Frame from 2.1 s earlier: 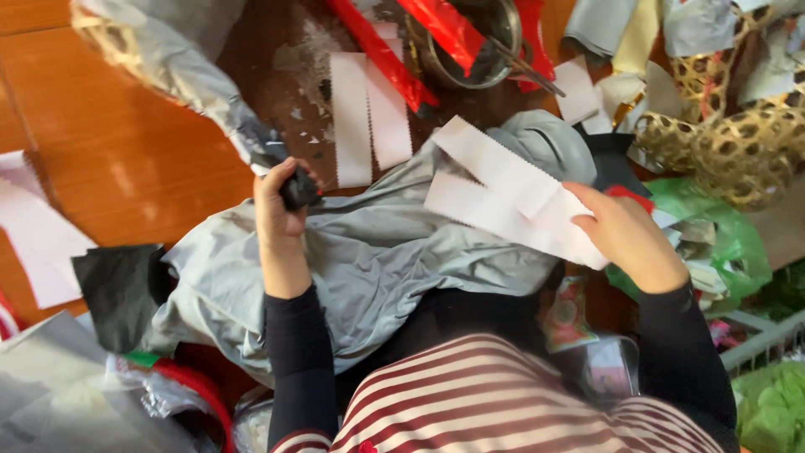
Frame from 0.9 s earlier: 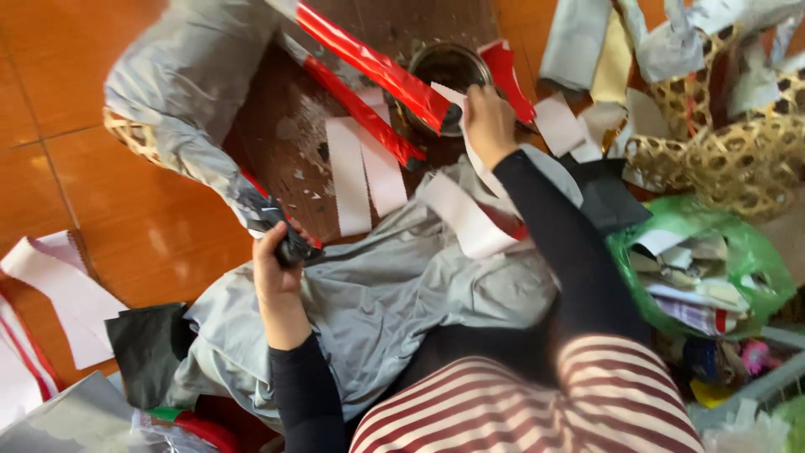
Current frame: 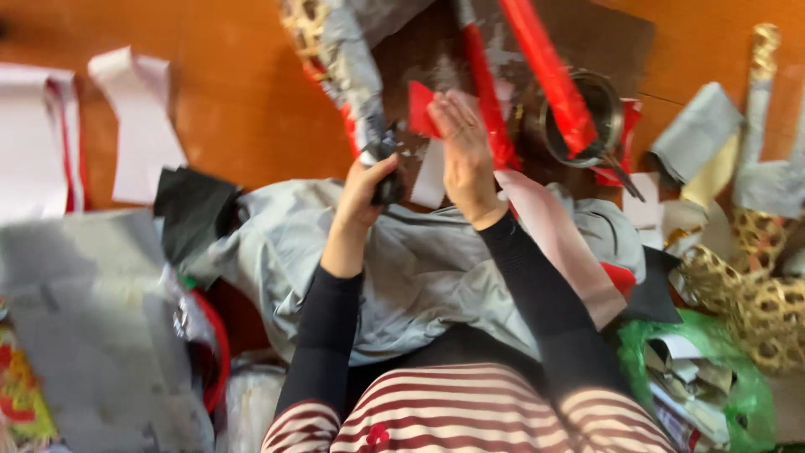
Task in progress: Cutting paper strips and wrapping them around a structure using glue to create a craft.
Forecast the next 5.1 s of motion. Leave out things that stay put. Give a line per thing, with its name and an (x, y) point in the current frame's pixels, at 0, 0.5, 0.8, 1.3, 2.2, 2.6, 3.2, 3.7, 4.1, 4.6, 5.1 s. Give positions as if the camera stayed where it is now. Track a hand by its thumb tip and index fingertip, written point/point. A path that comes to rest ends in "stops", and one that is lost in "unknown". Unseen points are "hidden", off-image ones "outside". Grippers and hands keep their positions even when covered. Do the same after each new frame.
paper-covered bamboo animal frame with red legs: (352, 44) (358, 47) (359, 49) (353, 56) (349, 52) (348, 60) (352, 64) (356, 62) (355, 68) stops
red and white serrated paper strip: (535, 214) (524, 201) (500, 188) (510, 189) (476, 183) (474, 186) (481, 163) (488, 169) (491, 177) (497, 180) (510, 109)
left hand: (391, 161)/(395, 162) (386, 150)/(399, 148) (371, 142)/(394, 143) (366, 134)/(394, 147) (371, 149)/(379, 133) (340, 136)/(372, 139) (371, 161)/(374, 154) (358, 160)/(367, 160) (367, 159)/(358, 152) (371, 157)/(375, 139) (401, 161)/(392, 141)
right hand: (445, 140)/(431, 107) (479, 158)/(473, 138) (557, 157)/(591, 111) (449, 165)/(449, 158) (385, 177)/(372, 145) (396, 172)/(377, 137) (435, 189)/(431, 213) (422, 152)/(426, 144) (416, 157)/(421, 147) (419, 153)/(424, 150) (469, 125)/(483, 107)

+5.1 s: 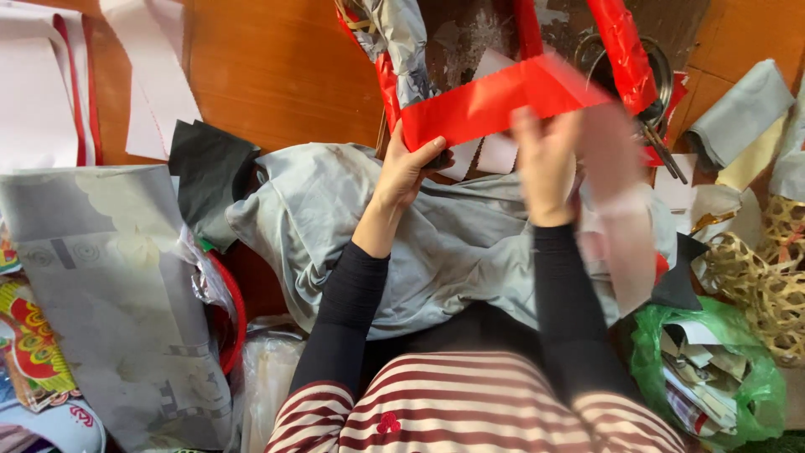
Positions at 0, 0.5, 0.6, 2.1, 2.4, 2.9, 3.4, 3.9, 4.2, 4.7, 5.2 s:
paper-covered bamboo animal frame with red legs: (400, 31) (399, 31) (401, 30) (418, 36) (421, 34) (421, 38) (421, 32) outside outside outside outside
red and white serrated paper strip: (572, 91) (518, 33) (467, 51) (486, 89) (494, 89) (493, 98) (492, 101) (494, 110) (504, 106) (335, 81) (499, 7)
left hand: (440, 138)/(430, 115) (436, 144)/(432, 117) (421, 138)/(434, 116) (422, 169)/(409, 118) (428, 163)/(409, 112) (439, 169)/(405, 111) (447, 173)/(404, 113) (434, 171)/(405, 123) (445, 190)/(412, 112) (319, 60)/(258, 17) (548, 58)/(593, 2)
right hand: (524, 106)/(542, 86) (414, 155)/(451, 105) (415, 148)/(451, 102) (427, 105)/(413, 87) (424, 105)/(412, 91) (421, 103)/(411, 87) (420, 106)/(408, 90) (420, 115)/(413, 94) (422, 119)/(413, 100) (407, 116)/(417, 102) (426, 153)/(441, 120)

